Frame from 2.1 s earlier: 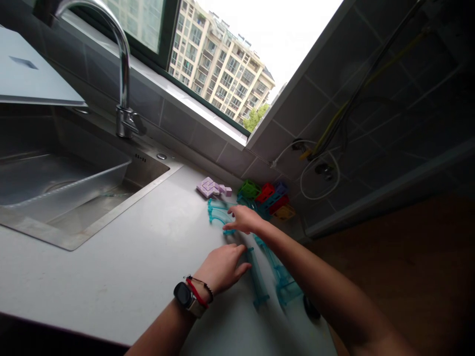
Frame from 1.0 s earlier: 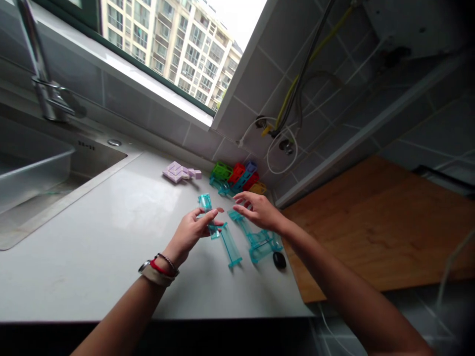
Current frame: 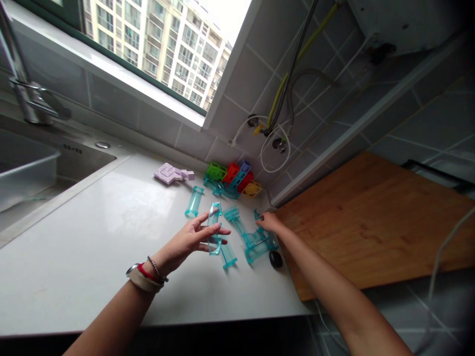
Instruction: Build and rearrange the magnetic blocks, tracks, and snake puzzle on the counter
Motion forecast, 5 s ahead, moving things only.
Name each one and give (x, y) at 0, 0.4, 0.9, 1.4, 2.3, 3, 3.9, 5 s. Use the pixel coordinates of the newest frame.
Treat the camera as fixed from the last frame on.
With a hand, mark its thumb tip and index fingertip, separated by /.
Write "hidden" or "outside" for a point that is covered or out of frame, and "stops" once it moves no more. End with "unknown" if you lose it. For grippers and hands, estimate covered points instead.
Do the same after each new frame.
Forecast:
curved teal track piece: (215, 228) (208, 225) (210, 223) (213, 220) (218, 220) (218, 220) (218, 234) (240, 196)
curved teal track piece: (259, 218) (260, 203) (229, 216) (219, 218) (223, 219) (222, 220) (227, 229) (243, 198)
left hand: (221, 223)/(221, 212) (208, 210)/(218, 210) (209, 210)/(216, 207) (211, 214)/(215, 205) (214, 218)/(216, 203) (210, 216)/(213, 202) (213, 217)/(219, 228) (209, 211)/(218, 222)
right hand: (257, 219)/(258, 216) (257, 211)/(258, 209) (223, 234)/(226, 229) (216, 235)/(220, 231) (222, 236)/(228, 217) (216, 238)/(216, 220) (232, 240)/(224, 218) (247, 195)/(249, 193)

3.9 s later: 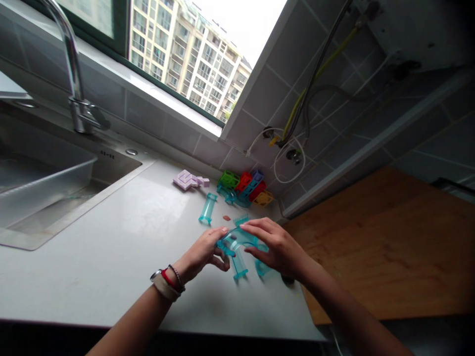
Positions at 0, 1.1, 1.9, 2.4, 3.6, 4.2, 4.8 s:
curved teal track piece: (233, 242) (252, 204) stops
curved teal track piece: (243, 238) (255, 207) stops
long straight teal track: (237, 262) (237, 262) (237, 262) (237, 262) (248, 272) (314, 301) (294, 301)
left hand: (230, 225)/(234, 237) (226, 219)/(233, 230) (226, 219)/(233, 230) (233, 236)/(232, 236) (249, 275)/(246, 265) (317, 310)/(305, 291) (278, 272)/(278, 258)
right hand: (248, 250)/(241, 227) (259, 204)/(262, 202) (267, 204)/(266, 207) (274, 297)/(269, 294) (272, 310)/(265, 312) (296, 310)/(285, 297) (290, 304)/(281, 294)

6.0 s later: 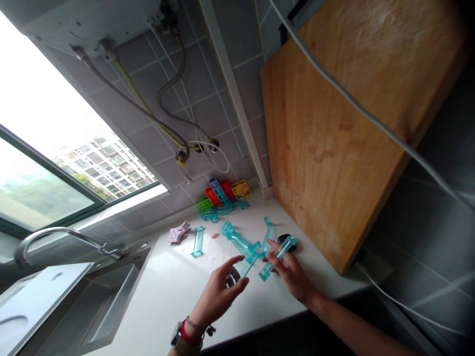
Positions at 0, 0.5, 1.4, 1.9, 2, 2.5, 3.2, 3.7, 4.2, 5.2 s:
long straight teal track: (278, 258) (277, 264) (278, 265) (274, 278) (274, 279) (266, 287) (265, 288) (270, 289) (270, 273) (279, 275)
long straight teal track: (244, 269) (239, 291) (225, 286) (241, 283) (242, 283) (255, 284) (255, 286) (242, 287) (258, 268) (285, 275)
left hand: (247, 278)/(245, 259) (245, 284)/(242, 274) (233, 281)/(224, 268) (232, 279)/(234, 266) (235, 280)/(235, 265) (260, 291)/(251, 268) (261, 297)/(252, 273) (241, 275)/(248, 278) (266, 258)/(258, 258) unknown
right hand: (270, 254)/(266, 253) (267, 267)/(267, 267) (268, 265)/(267, 267) (266, 276)/(253, 268) (265, 278)/(253, 267) (259, 296)/(248, 280) (259, 301)/(251, 288) (264, 275)/(254, 277) (273, 263)/(265, 260) (265, 241)/(270, 236)

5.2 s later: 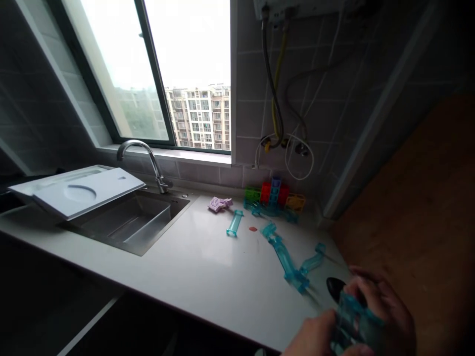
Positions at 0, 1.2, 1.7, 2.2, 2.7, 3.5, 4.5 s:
long straight teal track: (363, 325) (240, 226) (240, 227) (246, 217) (240, 228) (237, 228) (232, 208)
long straight teal track: (350, 324) (234, 228) (235, 229) (241, 219) (236, 234) (233, 236) (229, 210)
right hand: (355, 277)/(350, 272) (220, 248)/(220, 207) (220, 250)/(220, 208) (229, 220)/(232, 201) (230, 217)/(235, 220) (230, 219)/(234, 214) (232, 216)/(235, 199)

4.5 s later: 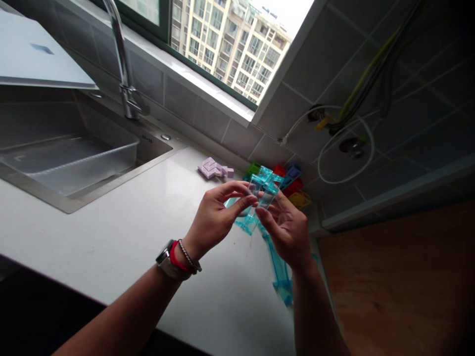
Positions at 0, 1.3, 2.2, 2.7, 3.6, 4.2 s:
long straight teal track: (260, 199) (268, 216) (310, 241) (311, 246) (319, 255) (325, 255)
long straight teal track: (255, 200) (263, 215) (307, 242) (308, 247) (315, 256) (324, 255)
left hand: (257, 201)/(252, 198) (256, 215)/(261, 211) (264, 256)/(265, 247) (262, 259)/(263, 248) (260, 262)/(261, 252) outside
right hand: (257, 212)/(264, 182) (258, 226)/(264, 222) (309, 223)/(312, 220) (312, 235)/(314, 230) (323, 244)/(318, 238) (289, 333)/(280, 321)

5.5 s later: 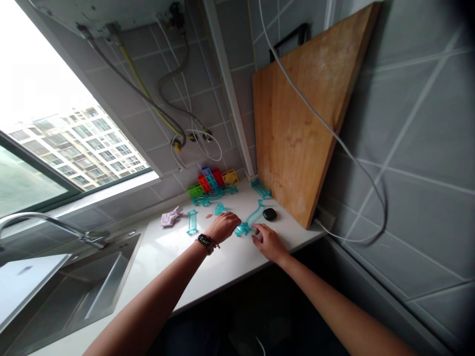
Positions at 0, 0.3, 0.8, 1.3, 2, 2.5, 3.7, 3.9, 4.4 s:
wavy teal track: (237, 226) (232, 221) (202, 267) (213, 262) (213, 264) (223, 248) (225, 251) (246, 266) (250, 275)
wavy teal track: (255, 213) (255, 213) (255, 213) (255, 213) (247, 213) (247, 212) (259, 252) (263, 256) (264, 259)
left hand: (238, 225)/(241, 228) (228, 223)/(229, 225) (195, 248)/(208, 247) (214, 246)/(215, 242) (214, 247)/(217, 244) (218, 232)/(224, 234) (239, 254)/(227, 236) (259, 272)/(248, 243) (262, 275)/(251, 247)
right hand: (254, 237)/(251, 228) (253, 238)/(250, 232) (234, 235)/(235, 226) (233, 236)/(234, 227) (242, 228)/(241, 227) (246, 224)/(245, 223) (266, 237)/(263, 245) (268, 235)/(266, 244) (268, 238)/(269, 246)

